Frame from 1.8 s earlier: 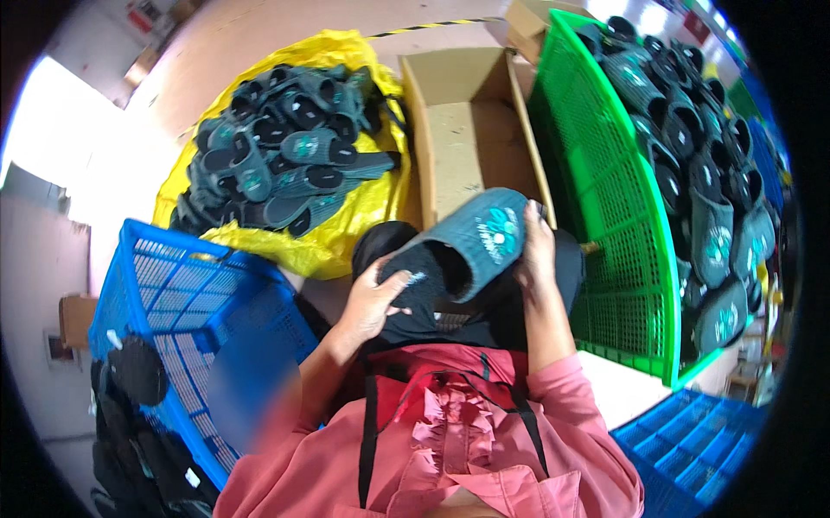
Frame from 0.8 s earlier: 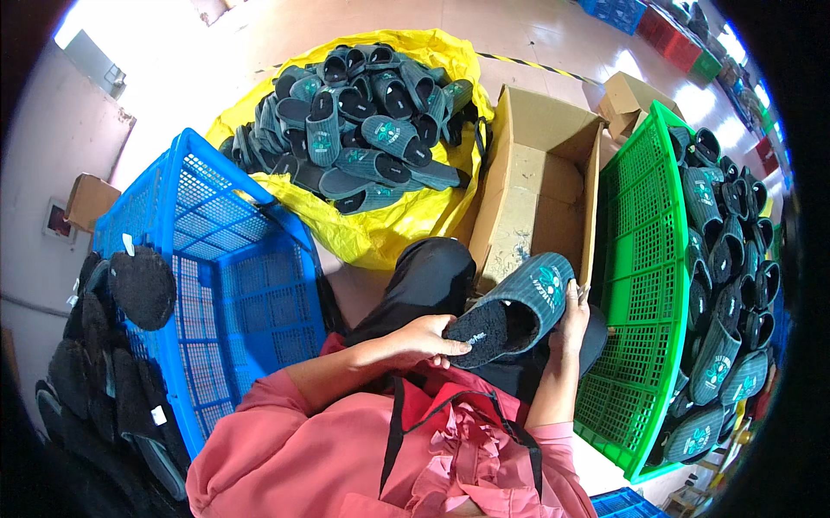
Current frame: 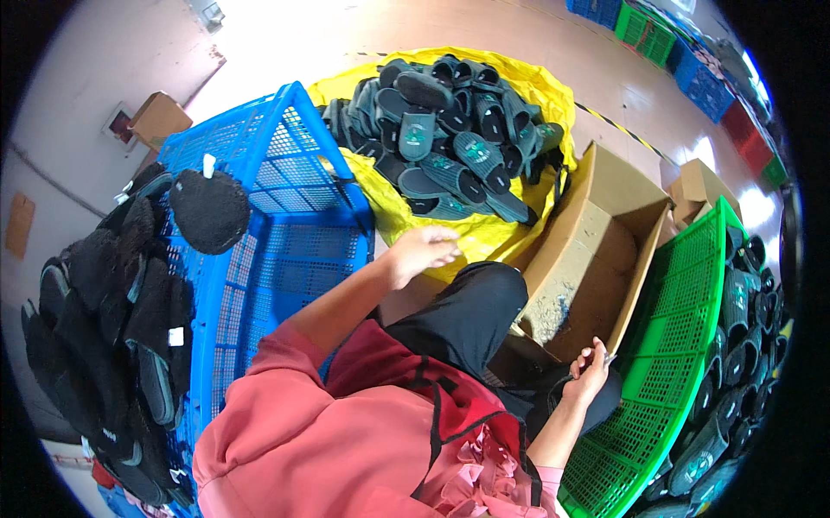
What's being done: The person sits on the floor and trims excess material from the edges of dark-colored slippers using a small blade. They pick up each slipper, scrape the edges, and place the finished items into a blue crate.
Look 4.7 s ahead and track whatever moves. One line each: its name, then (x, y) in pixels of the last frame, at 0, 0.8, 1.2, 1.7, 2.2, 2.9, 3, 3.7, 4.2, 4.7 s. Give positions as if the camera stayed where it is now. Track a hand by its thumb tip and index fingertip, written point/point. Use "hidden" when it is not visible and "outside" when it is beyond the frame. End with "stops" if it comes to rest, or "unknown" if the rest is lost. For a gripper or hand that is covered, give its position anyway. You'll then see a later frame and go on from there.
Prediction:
teal slipper with black fleece lining: (209, 211) (216, 197) (449, 298) (484, 356) (483, 354) (475, 349) (479, 346) (472, 348) (480, 358) (494, 362)
small metal thread snips: (608, 359) (604, 360) (570, 345) (547, 366) (543, 362) (540, 363) (539, 365) (531, 365) (539, 371) (544, 374)
left hand: (452, 245)/(455, 237) (217, 216)/(205, 186) (467, 262)/(493, 229) (525, 308)/(528, 313) (500, 360)/(528, 338) (565, 306)/(576, 293) (571, 306)/(589, 282) (517, 317)/(510, 325) (507, 347)/(515, 338) (535, 337)/(533, 332)
right hand: (601, 343)/(597, 338) (599, 343)/(594, 338) (550, 340)/(550, 324) (524, 363)/(536, 342) (521, 360)/(533, 340) (518, 362)/(529, 343) (517, 362)/(529, 346) (514, 362)/(526, 344) (519, 368)/(531, 347) (521, 371)/(533, 354)

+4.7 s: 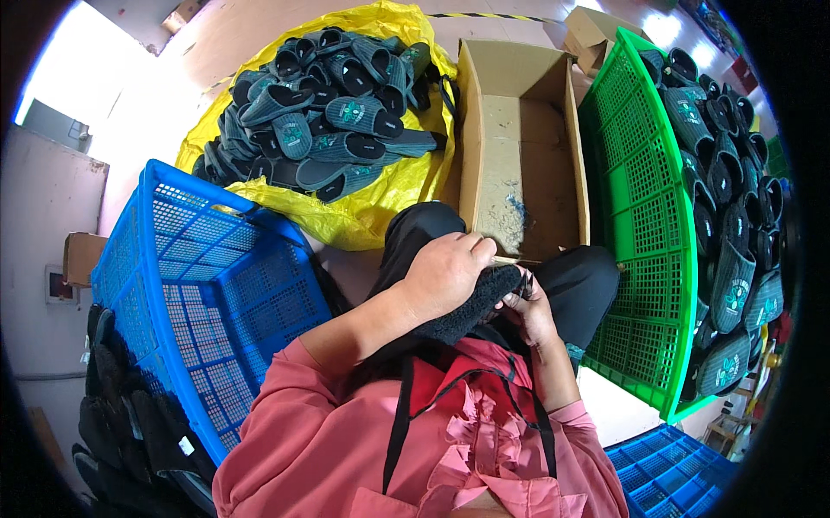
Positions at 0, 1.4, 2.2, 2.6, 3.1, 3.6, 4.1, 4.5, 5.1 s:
teal slipper with black fleece lining: (464, 304) (459, 306) (458, 309) (462, 305) (443, 311) (482, 240) (510, 245) (531, 269) (431, 260)
small metal thread snips: (525, 285) (518, 271) (504, 275) (519, 279) (508, 292) (556, 263) (571, 262) hidden hidden
left hand: (487, 261)/(482, 257) (490, 262)/(487, 261) (493, 261)/(490, 259) (482, 257)/(479, 259) (531, 206)/(521, 198) (498, 158)/(502, 144) (488, 191)/(487, 189) (517, 236)/(514, 239) (435, 227)/(425, 229)
right hand: (501, 294)/(503, 272) (532, 277)/(524, 272) (503, 283)/(510, 280) (495, 299)/(496, 264) (484, 317)/(487, 291) (539, 256)/(526, 257) (557, 254)/(548, 255) (551, 272)/(572, 255) (442, 258)/(458, 235)

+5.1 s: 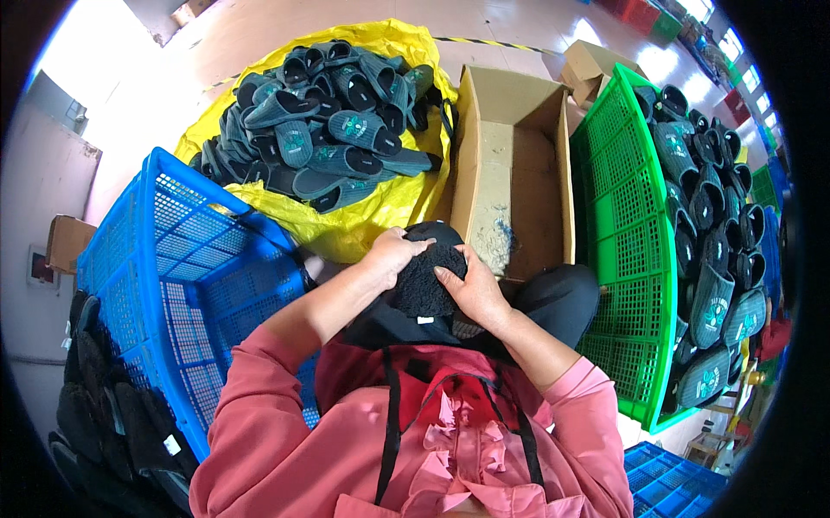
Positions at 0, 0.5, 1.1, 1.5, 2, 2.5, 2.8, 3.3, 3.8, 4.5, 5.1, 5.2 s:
teal slipper with black fleece lining: (425, 275) (427, 270) (426, 278) (423, 258) (429, 255) (433, 246) (433, 269) (421, 267) (425, 248) (425, 230) stops
small metal thread snips: hidden hidden hidden hidden hidden hidden (467, 252) (454, 253) (462, 240) (463, 239) (469, 233) (465, 231)
left hand: (431, 243)/(421, 244) (413, 254)/(410, 254) (420, 292)/(402, 281) (392, 249)/(389, 248) (404, 235)/(399, 224) (425, 247)/(421, 241) (414, 243)/(408, 238) (421, 294)/(424, 258) (429, 263)/(429, 247) (436, 257)/(436, 249) (439, 268)/(436, 258) (438, 275)/(436, 257)
right hand: (437, 272)/(453, 251) (440, 250)/(445, 242) (441, 254)/(439, 247) (434, 254)/(453, 245) (434, 258)/(451, 244) (428, 249)/(444, 238) (453, 252)/(454, 243) (444, 258)/(449, 250) (449, 250)/(452, 248) (449, 241)/(455, 231) (455, 232)/(456, 233) (452, 233)/(452, 234)

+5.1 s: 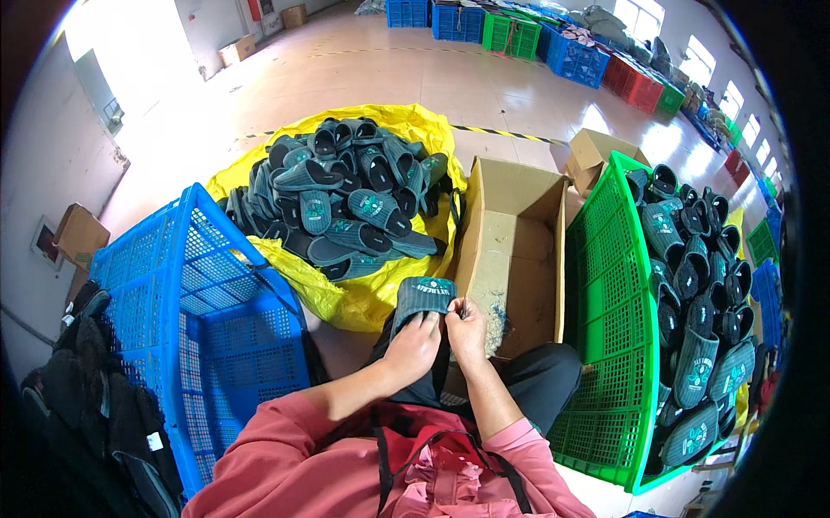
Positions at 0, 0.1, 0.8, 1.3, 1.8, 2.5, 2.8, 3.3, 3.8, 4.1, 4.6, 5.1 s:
teal slipper with black fleece lining: (423, 304) (420, 304) (427, 293) (448, 341) (455, 362) (439, 354) (420, 356) (426, 353) (359, 162) stops
small metal thread snips: (462, 311) (458, 309) (455, 321) (500, 325) (543, 327) (533, 330) (514, 338) (510, 338) (516, 340) (516, 343) (543, 326) (536, 309)
blue plastic crate: (233, 330) (233, 330) (233, 330) (233, 330) (233, 330) (233, 330) (233, 330) (233, 330) (233, 330) (233, 330) (238, 383) (232, 393)
left hand: (432, 340)/(431, 331) (430, 345)/(430, 330) (452, 280)/(447, 277) (486, 341)/(497, 320) (426, 378)/(416, 331) (407, 369)/(405, 341) (386, 357)/(390, 335) (396, 322)/(395, 328) (387, 222)/(371, 201) (270, 289)/(254, 262) (173, 267)/(165, 262) (191, 282)/(186, 276)
right hand: (449, 309)/(450, 311) (447, 310)/(447, 311) (445, 324)/(442, 319) (512, 300)/(495, 301) (541, 321)/(519, 312) (526, 323)/(516, 307) (490, 346)/(496, 320) (496, 331)/(492, 332) (503, 335)/(497, 334) (499, 340)/(495, 338) (524, 325)/(519, 314) (517, 306)/(512, 297)

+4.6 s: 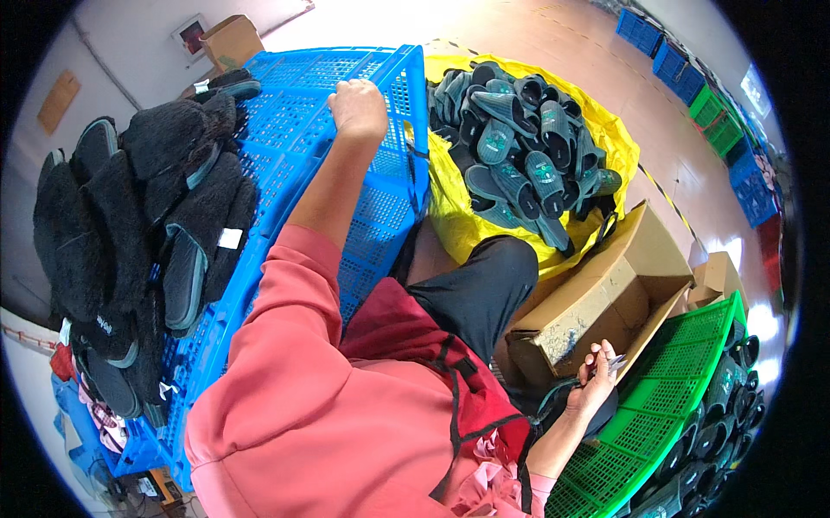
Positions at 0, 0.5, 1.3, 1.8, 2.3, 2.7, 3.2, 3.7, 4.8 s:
black fleece inside-out slipper: (223, 82) (223, 82) (223, 82) (260, 92) (247, 96) (289, 87) (309, 67) (703, 147) (511, 327)
black fleece inside-out slipper: (223, 95) (223, 95) (223, 95) (223, 95) (249, 110) (288, 116) (300, 142) hidden hidden
small metal thread snips: (612, 364) (612, 349) (608, 335) (607, 343) (606, 340) (605, 338) (606, 350) (595, 340) hidden
blue plastic crate: (350, 227) (337, 226) (461, 189) stops
left hand: (367, 97)/(360, 89) (376, 119)/(374, 111) (425, 85)/(421, 81) (247, 85)/(254, 79) (243, 94)/(251, 85) (283, 89)/(294, 81) (303, 73)/(314, 56) (601, 106)/(600, 86) (540, 297)/(539, 293)
right hand: (602, 351)/(604, 340) (603, 335)/(603, 326) (595, 324)/(593, 317) (592, 335)/(593, 329) (587, 330)/(588, 325) (593, 328)/(592, 322) (595, 336)/(596, 331) (582, 336)/(579, 328) (518, 345)/(533, 327)

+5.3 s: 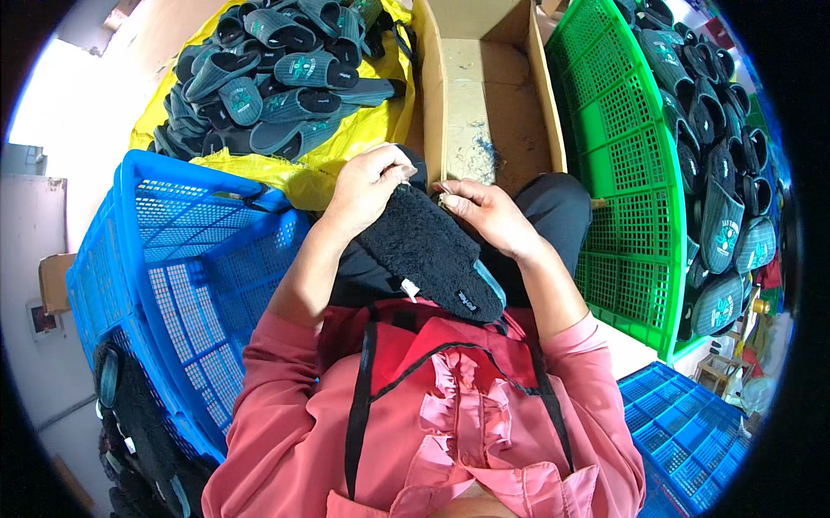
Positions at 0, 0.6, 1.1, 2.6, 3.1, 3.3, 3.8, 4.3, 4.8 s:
black fleece inside-out slipper: (428, 253) (431, 253) (430, 253) (453, 181) (428, 216) (429, 218) (424, 215) (434, 198) (445, 198)
small metal thread snips: (438, 192) (420, 189) (424, 188) (523, 194) (497, 192) (521, 172) (495, 196) (486, 191) (500, 195)
left hand: (407, 171)/(407, 172) (414, 172)/(412, 174) (417, 170)/(414, 172) (447, 201)/(445, 148) (422, 227)/(431, 180) (423, 227)/(431, 182) (416, 224)/(420, 178) (437, 200)/(434, 171) (441, 200)/(439, 172)
right hand: (444, 201)/(436, 191) (425, 203)/(422, 193) (426, 201)/(424, 193) (499, 188)/(501, 172) (468, 188)/(471, 185) (495, 169)/(494, 173) (512, 166)/(503, 168) (482, 185)/(487, 184) (503, 173)/(505, 178)

